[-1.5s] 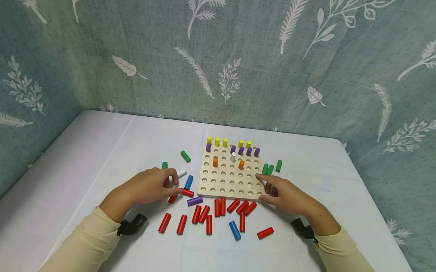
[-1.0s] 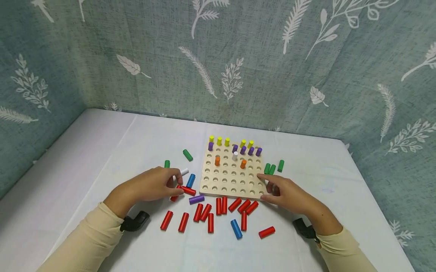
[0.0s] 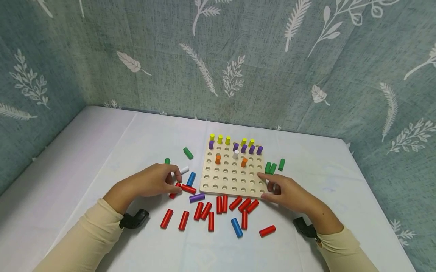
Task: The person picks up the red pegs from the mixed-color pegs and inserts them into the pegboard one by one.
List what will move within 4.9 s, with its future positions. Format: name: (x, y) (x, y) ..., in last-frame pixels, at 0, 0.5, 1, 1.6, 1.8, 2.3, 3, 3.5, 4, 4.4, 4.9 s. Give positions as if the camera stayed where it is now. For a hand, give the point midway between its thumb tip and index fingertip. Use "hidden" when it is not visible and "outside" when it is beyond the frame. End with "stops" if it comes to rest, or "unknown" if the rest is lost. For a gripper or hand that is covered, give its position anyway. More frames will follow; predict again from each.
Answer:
red wooden peg: (174, 195) (173, 194) (173, 193) (175, 188) (176, 185) (182, 175) (195, 166) (201, 169) (204, 172) stops
left hand: (177, 188) (176, 188) (176, 189) (176, 187) (176, 185) (180, 173) (191, 165) (197, 169) (198, 173) stops

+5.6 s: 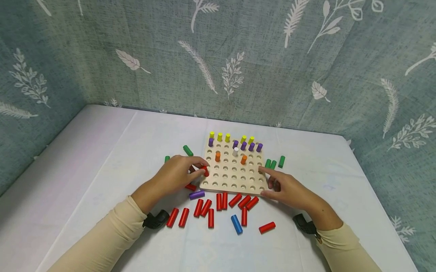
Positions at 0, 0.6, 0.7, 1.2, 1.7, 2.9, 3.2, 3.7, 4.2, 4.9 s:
left hand: (201, 171) (201, 172) (202, 172) (202, 173) (201, 169) (192, 184) (190, 187) (188, 191) stops

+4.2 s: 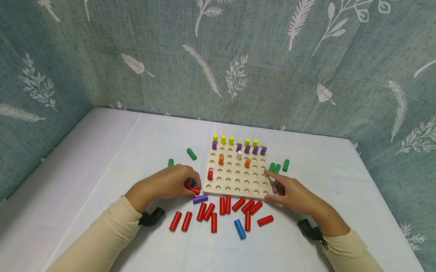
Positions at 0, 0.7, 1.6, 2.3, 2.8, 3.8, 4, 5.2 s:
red wooden peg: (193, 190) (194, 190) (195, 187) (198, 181) (201, 178) (205, 181) (206, 182) (208, 184)
left hand: (191, 193) (191, 193) (192, 192) (195, 185) (197, 182) (198, 182) (198, 183) (203, 186)

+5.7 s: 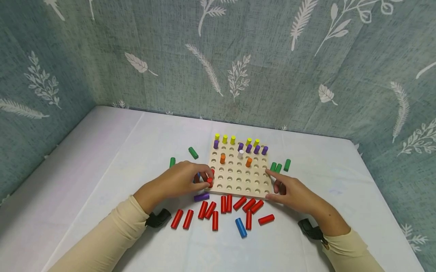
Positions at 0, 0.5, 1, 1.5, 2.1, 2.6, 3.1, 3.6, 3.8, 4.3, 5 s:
red wooden peg: (177, 219) (177, 219) (177, 219) (177, 219) (177, 219) (175, 222) (174, 221) (176, 215) (180, 211) (190, 199) (203, 177)
left hand: (205, 185) (202, 180) (190, 188) (181, 204) (181, 212) (182, 213) (182, 213) (183, 209) (185, 205) (189, 197) (200, 175)

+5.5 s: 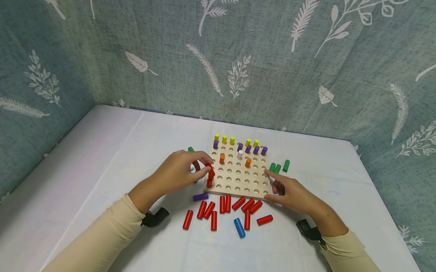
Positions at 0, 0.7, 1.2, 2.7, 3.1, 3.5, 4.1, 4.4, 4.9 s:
red wooden peg: (210, 169) (216, 169) (219, 170) (219, 175) stops
left hand: (205, 168) (212, 167) (214, 169) (215, 174) (215, 174) (216, 174) (215, 170) (213, 170) (207, 179)

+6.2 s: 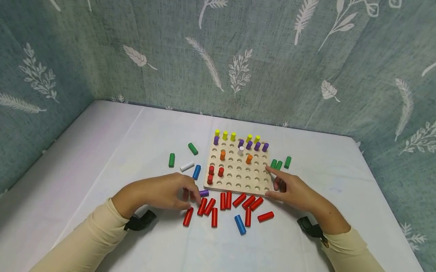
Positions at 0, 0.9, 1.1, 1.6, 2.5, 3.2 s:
red wooden peg: (188, 217) (189, 218) (190, 218) (192, 219) (197, 213) (196, 208)

